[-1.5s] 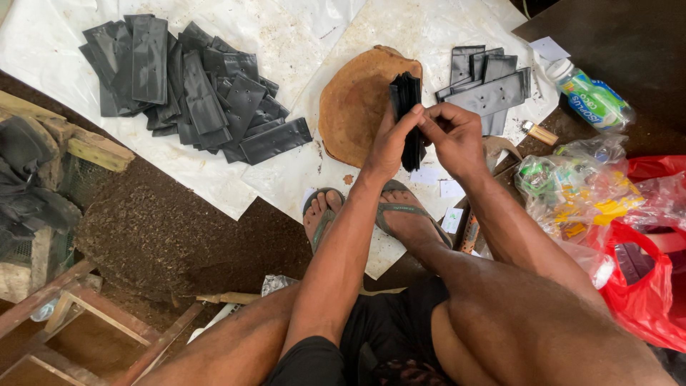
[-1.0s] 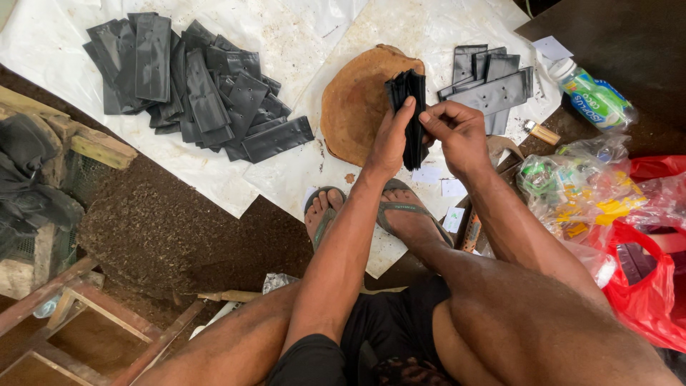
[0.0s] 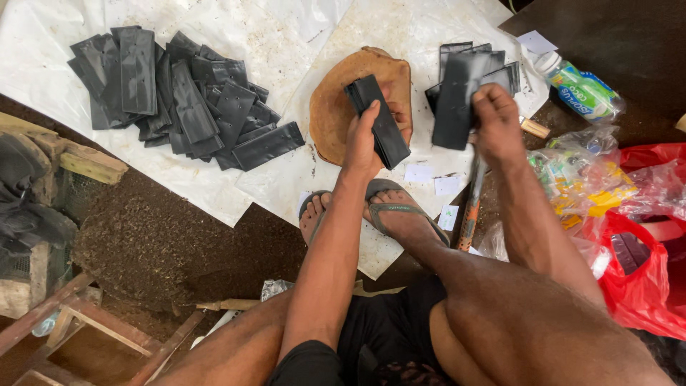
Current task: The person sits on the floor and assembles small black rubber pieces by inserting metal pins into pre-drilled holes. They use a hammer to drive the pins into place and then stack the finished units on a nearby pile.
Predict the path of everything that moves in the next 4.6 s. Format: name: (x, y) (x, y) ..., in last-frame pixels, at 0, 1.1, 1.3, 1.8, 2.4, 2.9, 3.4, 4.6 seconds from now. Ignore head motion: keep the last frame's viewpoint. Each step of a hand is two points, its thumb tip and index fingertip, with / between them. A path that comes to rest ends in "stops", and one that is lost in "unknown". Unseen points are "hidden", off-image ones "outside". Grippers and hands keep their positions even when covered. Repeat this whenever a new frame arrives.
stack of black plastic pieces: (379, 121) (393, 119) (394, 119) (394, 119) (397, 119) (388, 108) (384, 122) (395, 118)
black perforated plastic piece: hidden hidden hidden hidden hidden (410, 113) (430, 110) (468, 94)
left hand: (373, 103)/(387, 90) (393, 104)/(404, 100) (389, 100)/(406, 100) (392, 102)/(405, 100) (390, 100)/(406, 98) (387, 101)/(399, 96) (374, 100)/(397, 93) (385, 102)/(412, 97)
right hand: (474, 90)/(472, 98) (401, 127)/(408, 117) (401, 129)/(409, 123) (402, 129)/(408, 123) (408, 123)/(412, 122) (407, 122)/(414, 122) (431, 115)/(433, 119) (391, 139)/(406, 121)

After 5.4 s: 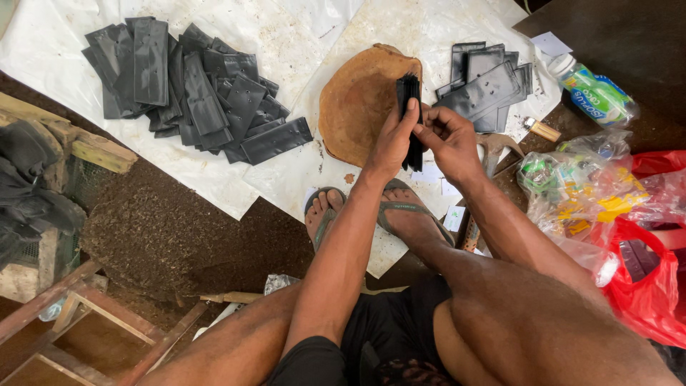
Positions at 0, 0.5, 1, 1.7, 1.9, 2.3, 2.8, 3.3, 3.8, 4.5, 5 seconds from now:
stack of black plastic pieces: (411, 120) (398, 107) (385, 122) (396, 114) (387, 106) (383, 108) (384, 111) (384, 111) (378, 109) stops
black perforated plastic piece: hidden (428, 107) (482, 93) stops
left hand: (410, 103)/(427, 109) (410, 107)/(417, 102) (400, 120)/(407, 92) (375, 126)/(372, 117) (359, 117)/(353, 107) (353, 130)/(352, 106) (361, 113)/(352, 98) (361, 114)/(353, 94) (356, 115)/(352, 104) (349, 139)/(348, 104) (346, 135)/(339, 99)
right hand: (417, 128)/(419, 125) (431, 119)/(433, 118) (489, 101)/(514, 84) (421, 109)/(424, 98) (408, 103)/(412, 95) (416, 104)/(411, 90) (418, 101)/(421, 103) (422, 95)/(425, 106) (414, 110)/(416, 103) (416, 113)/(407, 93) (412, 106)/(412, 97)

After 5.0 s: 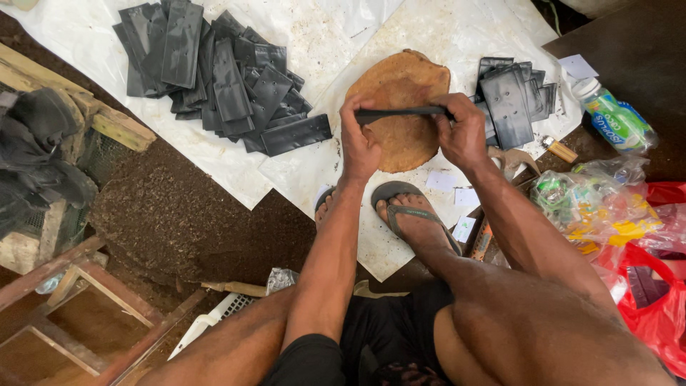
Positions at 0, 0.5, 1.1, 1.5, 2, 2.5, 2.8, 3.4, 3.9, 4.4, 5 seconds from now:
stack of black plastic pieces: (401, 112) (396, 102) (414, 111) (415, 128) (416, 128) (396, 108) (391, 108) (392, 112) (403, 118) (420, 114) (411, 114)
left hand: (366, 135)/(364, 99) (377, 117)/(385, 93) (432, 114)/(434, 104) (436, 136)/(436, 115) (435, 134)/(435, 113) (394, 95)/(385, 87) (379, 94)/(370, 87) (380, 109)/(371, 102) (383, 131)/(379, 112) (409, 120)/(410, 107) (390, 121)/(396, 113)
right hand: (434, 112)/(435, 103) (426, 128)/(425, 127) (414, 136)/(412, 126) (419, 130)/(425, 113) (426, 129)/(424, 116) (425, 131)/(432, 129) (414, 132)/(424, 131) (422, 122)/(431, 120) (432, 118)/(430, 107) stops

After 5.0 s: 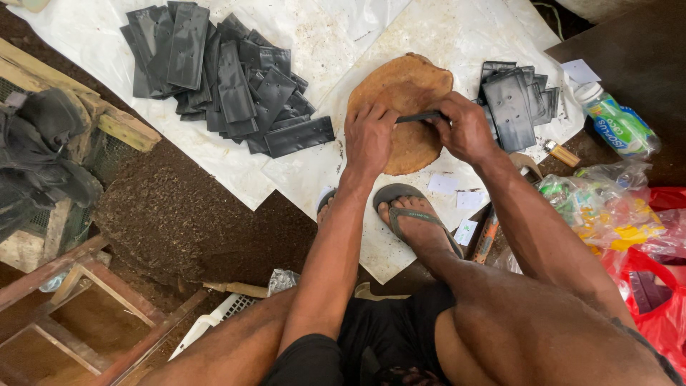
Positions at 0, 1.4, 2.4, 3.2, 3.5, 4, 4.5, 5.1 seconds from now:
stack of black plastic pieces: (413, 117) (400, 133) (403, 132) (406, 113) (389, 116) (397, 120) stops
left hand: (392, 123)/(398, 116) (388, 149)/(384, 135) (394, 144)/(381, 126) (386, 124)/(370, 94) (422, 112)/(430, 104) (419, 115)/(432, 97) (418, 116)/(434, 95) (421, 120)/(422, 89)
right hand: (431, 121)/(431, 113) (430, 127)/(435, 127) (433, 123)/(436, 125) (429, 108)/(448, 109) (428, 105)/(446, 107) (528, 147)/(534, 152) (494, 212)/(497, 211) (517, 191)/(527, 202)

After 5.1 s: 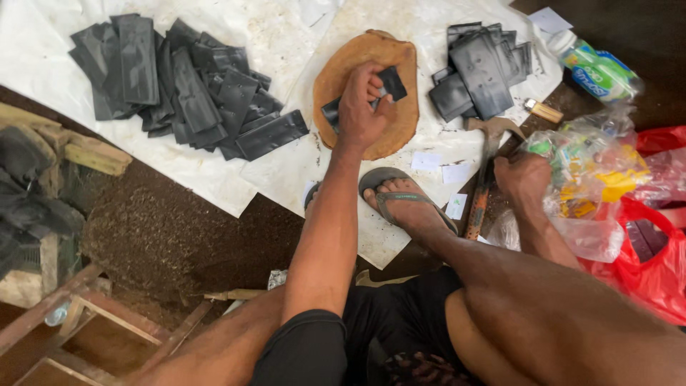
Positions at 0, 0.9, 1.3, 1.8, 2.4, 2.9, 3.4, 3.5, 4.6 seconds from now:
claw hammer with orange handle: (483, 178) (483, 178) (483, 178) (483, 178) (483, 178) (487, 172) (495, 182) (487, 178) (486, 123)
thin metal punch pin: hidden (415, 79) (415, 83) (403, 78) (377, 78) (377, 77) (384, 82) (387, 85) (398, 86)
left hand: (389, 99)/(384, 67) (395, 95)/(386, 63) (397, 99)/(382, 69) (388, 95)/(385, 74) (384, 86)/(380, 83) (383, 84)/(380, 81) (384, 89)/(384, 81) (385, 90)/(386, 80) (389, 100)/(391, 78)
right hand: (502, 156)/(513, 165) (412, 83)/(412, 80) (415, 84)/(416, 84) (399, 83)/(406, 84) (467, 122)/(474, 121) (478, 179)/(503, 168) (486, 190)/(493, 187) (480, 184)/(485, 178) (477, 138)/(476, 140)

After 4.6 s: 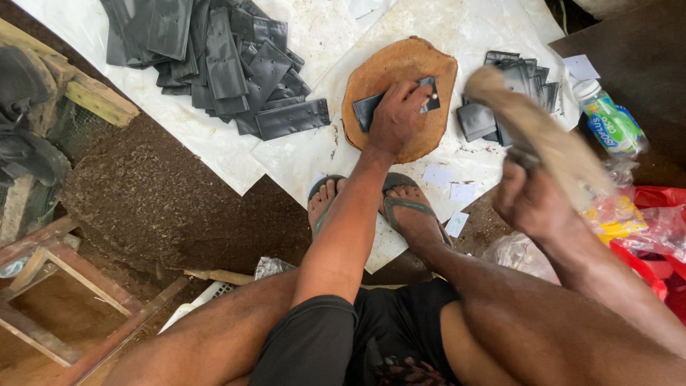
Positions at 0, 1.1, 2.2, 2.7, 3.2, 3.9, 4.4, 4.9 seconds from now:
stack of black plastic pieces: (394, 104) (394, 101) (406, 113) (418, 124) (436, 97) (213, 37) (170, 10) (170, 10)
black perforated plastic piece: (514, 80) (514, 80) (514, 80) (514, 80) (514, 80) (514, 80) (514, 80) (531, 93)
claw hammer with orange handle: (525, 150) (488, 154) (436, 162) stops
left hand: (421, 109)/(429, 87) (419, 104)/(427, 90) (396, 70)/(408, 72) (384, 68)/(395, 75) (413, 101)/(410, 97) (211, 20)/(196, 8) (266, 18)/(273, 29) (473, 117)/(466, 104)
right hand: (507, 162)/(505, 164) (476, 157)/(474, 166) (429, 109)/(430, 98) (423, 126)/(430, 115) (454, 75)/(459, 71) (449, 98)/(452, 93) (516, 133)/(540, 132) (487, 129)/(533, 121)

